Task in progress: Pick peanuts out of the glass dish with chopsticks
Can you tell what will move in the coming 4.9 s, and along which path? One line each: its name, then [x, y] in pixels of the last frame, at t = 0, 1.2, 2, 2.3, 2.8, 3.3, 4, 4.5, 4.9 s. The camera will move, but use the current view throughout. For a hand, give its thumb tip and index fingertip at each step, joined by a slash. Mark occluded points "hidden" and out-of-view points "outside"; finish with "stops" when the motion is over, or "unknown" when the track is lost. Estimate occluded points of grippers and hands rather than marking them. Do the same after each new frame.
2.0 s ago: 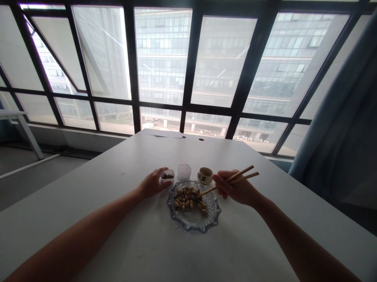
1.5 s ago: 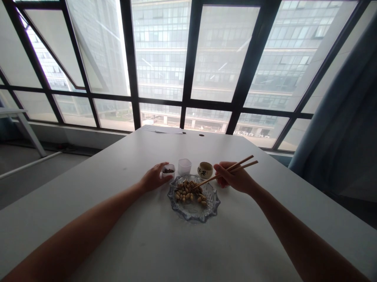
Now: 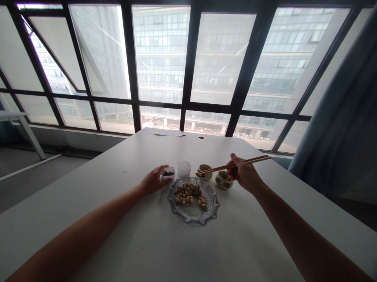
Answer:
pair of wooden chopsticks: [233, 165] [197, 164] [219, 171] [228, 203] [236, 196] [220, 213] [220, 211] [217, 208] [219, 207]
right hand: [229, 150]/[229, 164] [190, 155]/[192, 166] [209, 162]/[213, 175] [218, 191]/[216, 206] [235, 184]/[227, 194] [207, 207]/[206, 212] [208, 204]/[206, 210] [206, 201]/[204, 209] [209, 198]/[207, 205]

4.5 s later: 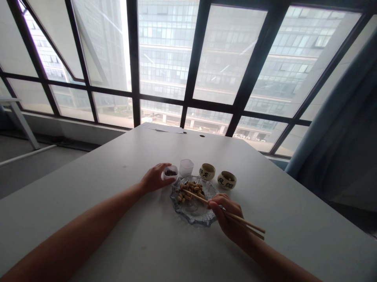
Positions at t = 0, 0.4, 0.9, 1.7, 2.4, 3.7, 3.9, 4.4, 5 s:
pair of wooden chopsticks: [223, 211] [226, 210] [227, 204] [235, 212] [269, 176] [285, 177] [255, 188] [242, 195] [237, 201]
left hand: [173, 179]/[172, 165] [173, 179]/[172, 166] [174, 179]/[172, 166] [174, 179]/[172, 166] [203, 168]/[199, 159] [229, 186]/[225, 172] [208, 169]/[205, 162] [170, 170]/[168, 162] [170, 174]/[168, 163]
right hand: [212, 203]/[210, 211] [216, 200]/[212, 207] [217, 193]/[213, 200] [224, 203]/[218, 206] [266, 165]/[258, 170] [288, 163]/[269, 173] [248, 176]/[240, 191] [233, 184]/[227, 196] [226, 189]/[220, 202]

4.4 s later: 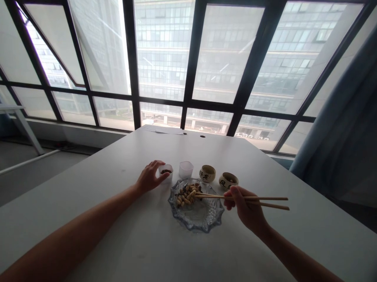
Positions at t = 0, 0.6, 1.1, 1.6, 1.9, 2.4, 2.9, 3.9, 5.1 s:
pair of wooden chopsticks: [242, 199] [237, 206] [232, 205] [237, 190] [239, 190] [243, 213] [244, 195] [240, 197] [254, 182]
left hand: [169, 173]/[166, 165] [169, 177]/[167, 165] [169, 176]/[167, 165] [169, 176]/[167, 165] [169, 176]/[167, 165] [169, 177]/[167, 165] [170, 179]/[168, 164] [188, 174]/[196, 158] [210, 185]/[210, 167]
right hand: [232, 187]/[226, 199] [225, 193]/[220, 206] [218, 195]/[216, 207] [232, 178]/[229, 188] [236, 177]/[233, 187] [226, 204]/[224, 208] [239, 181]/[230, 189] [237, 184]/[228, 194] [254, 173]/[242, 179]

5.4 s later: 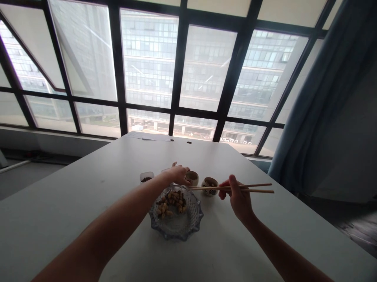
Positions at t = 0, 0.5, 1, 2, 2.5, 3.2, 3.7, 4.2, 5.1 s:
pair of wooden chopsticks: [232, 188] [217, 197] [209, 204] [213, 199] [212, 201] [223, 201] [221, 201] [194, 183] [210, 182]
left hand: [192, 186]/[191, 174] [158, 174]/[155, 171] [150, 182]/[148, 173] [151, 182]/[149, 173] [151, 182]/[149, 173] [151, 182]/[149, 173] [149, 187]/[148, 168] [152, 188]/[151, 170] [152, 188]/[151, 172]
right hand: [230, 175]/[220, 188] [205, 187]/[207, 201] [197, 196]/[198, 207] [201, 191]/[200, 201] [202, 191]/[201, 201] [213, 188]/[209, 195] [212, 190]/[207, 197] [187, 174]/[183, 182] [200, 173]/[201, 187]

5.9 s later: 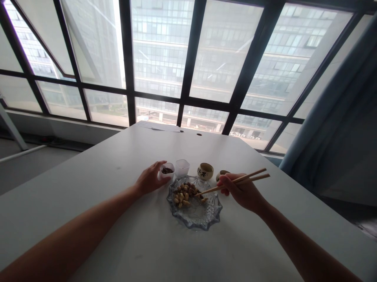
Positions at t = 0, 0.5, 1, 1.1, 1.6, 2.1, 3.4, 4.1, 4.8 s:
pair of wooden chopsticks: [232, 183] [227, 191] [230, 190] [231, 189] [232, 190] [234, 184] [265, 197] [262, 197] [233, 173]
small translucent plastic cup of dark seeds: [167, 171] [166, 171] [166, 171] [166, 171] [167, 171] [168, 171] [160, 166] stops
left hand: [169, 177]/[167, 163] [168, 178]/[167, 163] [168, 178]/[167, 163] [168, 178]/[167, 163] [169, 178]/[167, 163] [169, 178]/[167, 164] [165, 170]/[161, 155] [184, 171]/[193, 155] [187, 173]/[191, 155]
right hand: [220, 177]/[218, 188] [210, 188]/[219, 201] [212, 185]/[222, 202] [214, 185]/[223, 201] [214, 183]/[219, 200] [221, 175]/[220, 189] [247, 183]/[237, 188] [247, 184]/[235, 189] [226, 165]/[220, 174]

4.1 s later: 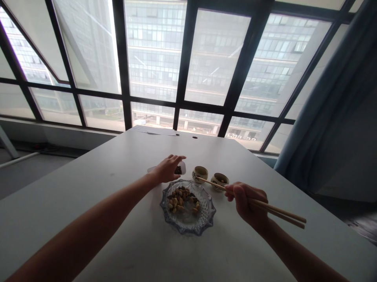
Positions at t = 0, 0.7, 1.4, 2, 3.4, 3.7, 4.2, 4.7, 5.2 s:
pair of wooden chopsticks: [250, 200] [224, 177] [227, 189] [222, 195] [217, 202] [224, 182] [228, 195] [230, 180] [194, 176]
small translucent plastic cup of dark seeds: [151, 170] [151, 170] [156, 174] [155, 175] [155, 175] [154, 176] [154, 176] [155, 177] [157, 177]
left hand: [178, 176]/[187, 159] [182, 177]/[185, 159] [163, 178]/[160, 165] [160, 180]/[159, 167] [160, 180]/[159, 167] [160, 180]/[159, 168] [160, 180]/[159, 167] [161, 182]/[159, 164] [162, 183]/[161, 165]
right hand: [235, 187]/[226, 192] [216, 169]/[212, 178] [214, 181]/[213, 193] [206, 191]/[213, 203] [200, 196]/[205, 207] [219, 171]/[215, 179] [212, 188]/[214, 196] [224, 169]/[220, 178] [184, 172]/[185, 181]

